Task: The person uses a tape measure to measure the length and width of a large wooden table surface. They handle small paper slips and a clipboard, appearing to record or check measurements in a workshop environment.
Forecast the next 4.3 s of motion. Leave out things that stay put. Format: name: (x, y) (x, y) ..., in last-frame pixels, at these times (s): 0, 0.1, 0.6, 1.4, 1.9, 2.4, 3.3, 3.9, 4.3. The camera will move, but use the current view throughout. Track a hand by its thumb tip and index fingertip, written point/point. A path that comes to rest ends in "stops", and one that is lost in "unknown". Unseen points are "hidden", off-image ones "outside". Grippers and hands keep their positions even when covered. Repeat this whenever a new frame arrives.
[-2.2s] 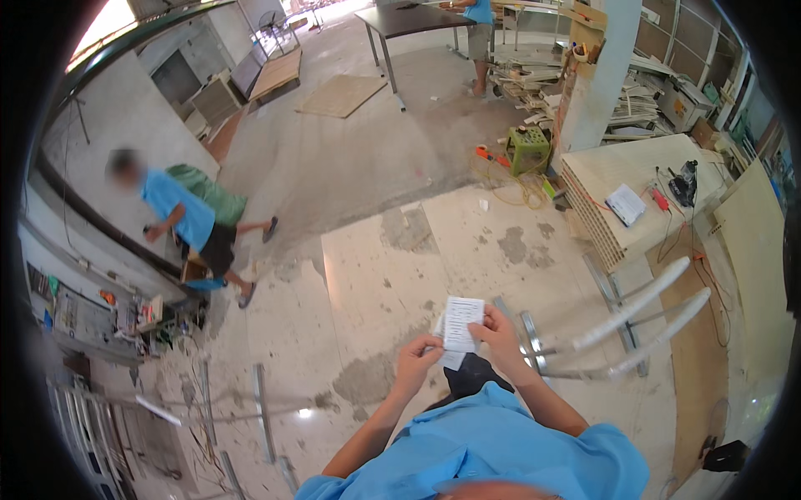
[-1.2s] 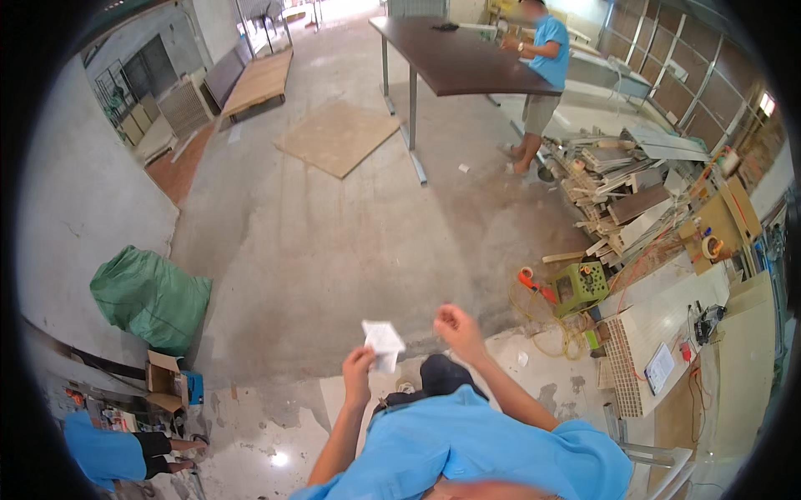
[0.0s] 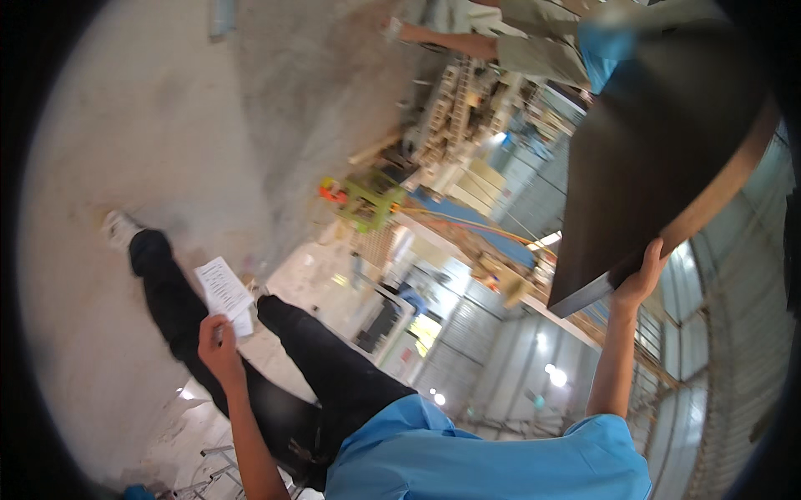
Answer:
white printed label slip: (223, 286) (231, 279) (246, 257) (750, 283) (698, 245) (650, 194) (673, 266) (625, 220) (607, 208)
white handwritten paper slip: (239, 322) (242, 312) (258, 303) (706, 364) (663, 303) (707, 363) (665, 321) (703, 417) (734, 359)
white label backing paper: hidden hidden hidden hidden hidden (705, 332) (715, 381) stops
left hand: (226, 328)/(224, 325) (229, 317)/(227, 314) (243, 310)/(240, 305) (724, 357)/(728, 347) (677, 289)/(679, 284) (691, 386)/(695, 376) (673, 312)/(668, 307) (684, 397)/(704, 400) (664, 308)/(733, 337)
right hand: (657, 240)/(660, 215) (665, 253)/(651, 219) (604, 241)/(630, 212) (713, 357)/(729, 349) (678, 294)/(685, 286) (653, 210)/(653, 210) (646, 323)/(662, 322) (642, 244)/(634, 236) (632, 234)/(622, 223)

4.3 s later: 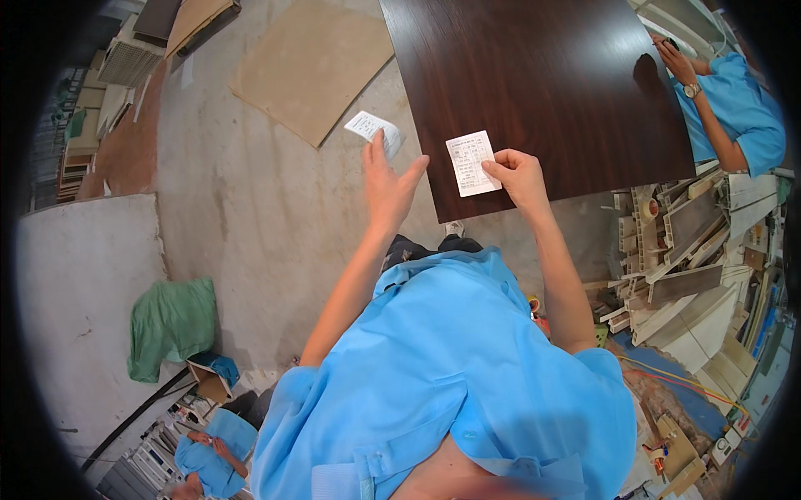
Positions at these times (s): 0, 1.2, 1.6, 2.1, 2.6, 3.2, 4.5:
white handwritten paper slip: (373, 132) (386, 126) (386, 126) (380, 132) (333, 209) (382, 201) (534, 398)
left hand: (425, 161)/(380, 133) (454, 155)/(391, 125) (453, 154)/(392, 127) (437, 154)/(380, 132) (367, 211)/(333, 204) (385, 206)/(380, 195) (534, 398)/(533, 396)
right hand: (485, 163)/(485, 165) (483, 159)/(484, 160) (478, 162)/(487, 163) (492, 168)/(514, 157) (455, 155)/(462, 122) (399, 136)/(434, 102) (526, 404)/(521, 402)

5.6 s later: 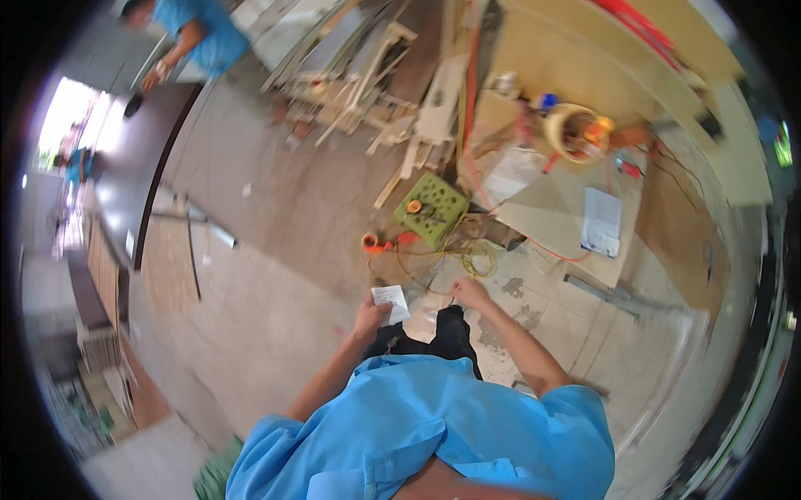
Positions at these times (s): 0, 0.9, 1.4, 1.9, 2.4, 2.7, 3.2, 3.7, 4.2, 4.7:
white handwritten paper slip: (390, 304) (362, 355) (258, 285) (223, 178) (187, 78) (155, 80) (146, 126) (139, 137) stops
yellow and black tape measure: (414, 206) (433, 212) (280, 299) (233, 197) (192, 100) (163, 92) (154, 118) (140, 153) (135, 203) (151, 210)
left hand: (391, 301)/(390, 292) (362, 357)/(351, 346) (255, 284)/(257, 279) (122, 177)/(112, 176) (160, 153)/(153, 151) (162, 150)/(156, 146) (147, 146)/(144, 145) (146, 155)/(154, 152) (123, 206)/(122, 206) (151, 136)/(149, 128)
right hand: (450, 289)/(451, 286) (430, 209)/(443, 200) (280, 293)/(285, 300) (231, 189)/(236, 193) (198, 91)/(201, 95) (165, 85)/(169, 88) (153, 123)/(159, 124) (136, 146)/(151, 145) (150, 209)/(162, 208) (158, 193)/(167, 199)

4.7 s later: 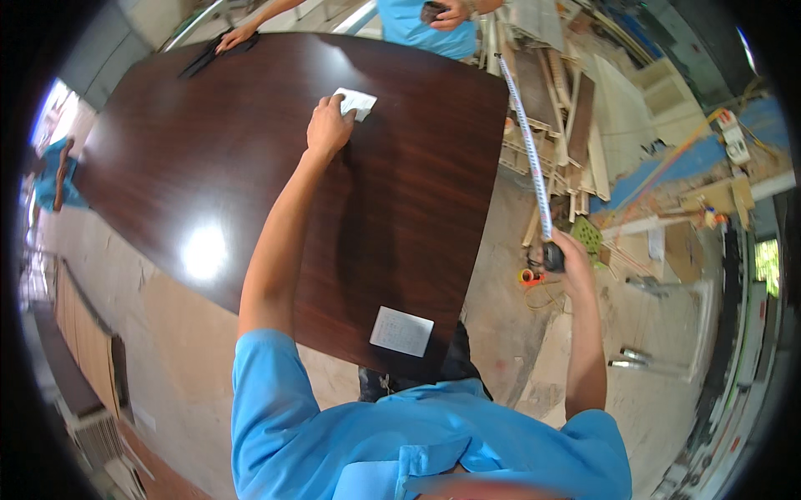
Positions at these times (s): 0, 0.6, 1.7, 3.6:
white handwritten paper slip: (355, 104) (348, 117) (280, 166) (280, 166)
yellow and black tape measure: (552, 255) (471, 271) (404, 439) (408, 435)
left hand: (356, 112)/(339, 96) (347, 121)/(324, 100) (360, 296)/(375, 297) (327, 316)/(345, 301)
right hand: (556, 230)/(546, 239) (476, 236)/(470, 256) (396, 428)/(409, 428) (398, 424)/(425, 426)

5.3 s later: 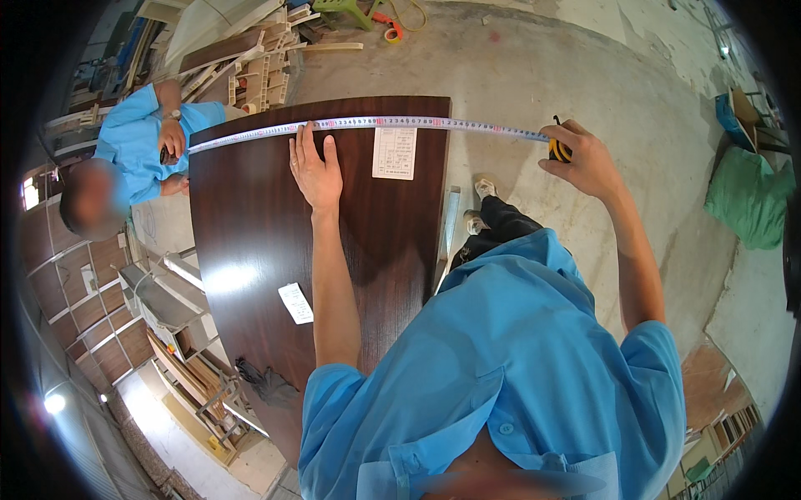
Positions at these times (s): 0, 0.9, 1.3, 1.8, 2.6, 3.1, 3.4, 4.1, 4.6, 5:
yellow and black tape measure: (559, 149) (562, 152) (565, 153) (574, 167) (582, 161) (580, 151) (577, 147) (566, 128) stops
right hand: (547, 164)/(545, 133) (550, 166)/(550, 137) (552, 166)/(551, 144) (559, 170)/(556, 160) (566, 161)/(563, 151) (566, 155)/(562, 144) (563, 150)/(559, 140) (552, 139)/(551, 121) stops

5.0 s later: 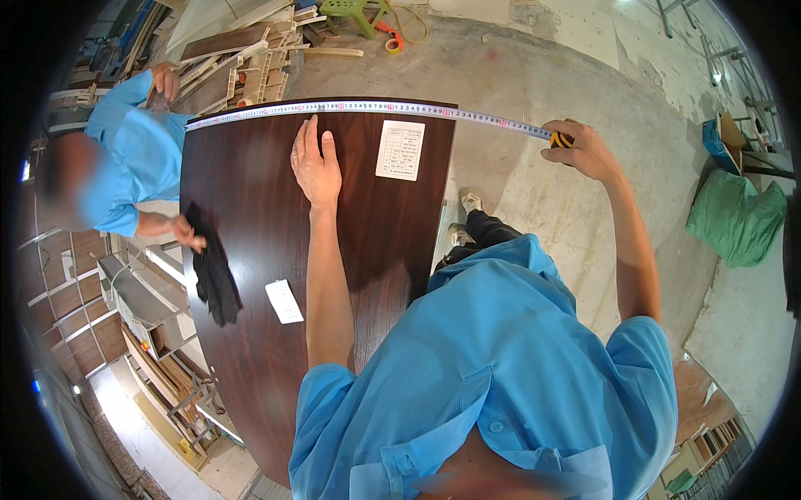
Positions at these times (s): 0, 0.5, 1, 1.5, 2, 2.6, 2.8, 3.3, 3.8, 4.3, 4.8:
white handwritten paper slip: (284, 301) (284, 301) (284, 301) (288, 289) (304, 270) (452, 241) (438, 256) (301, 380) (391, 379) (452, 392) (414, 336)
yellow and black tape measure: (562, 141) (559, 150) (569, 158) (619, 186) (562, 133) (496, 185) (479, 196) (413, 140) (282, 346) (235, 268) (253, 107)
left hand: (328, 132)/(315, 117) (319, 129)/(303, 120) (308, 143)/(311, 140) (303, 301)/(275, 301) (320, 262)/(302, 266) (441, 250)/(440, 236) (414, 263)/(422, 247) (295, 393)/(298, 380) (391, 385)/(391, 370) (452, 409)/(448, 400) (417, 350)/(403, 348)
right hand: (549, 153)/(547, 132) (549, 160)/(548, 152) (558, 165)/(552, 154) (617, 192)/(603, 181) (563, 140)/(542, 135) (485, 201)/(484, 204) (476, 215)/(467, 216) (415, 126)/(406, 129) (278, 365)/(284, 353) (243, 286)/(242, 277) (261, 117)/(246, 119)

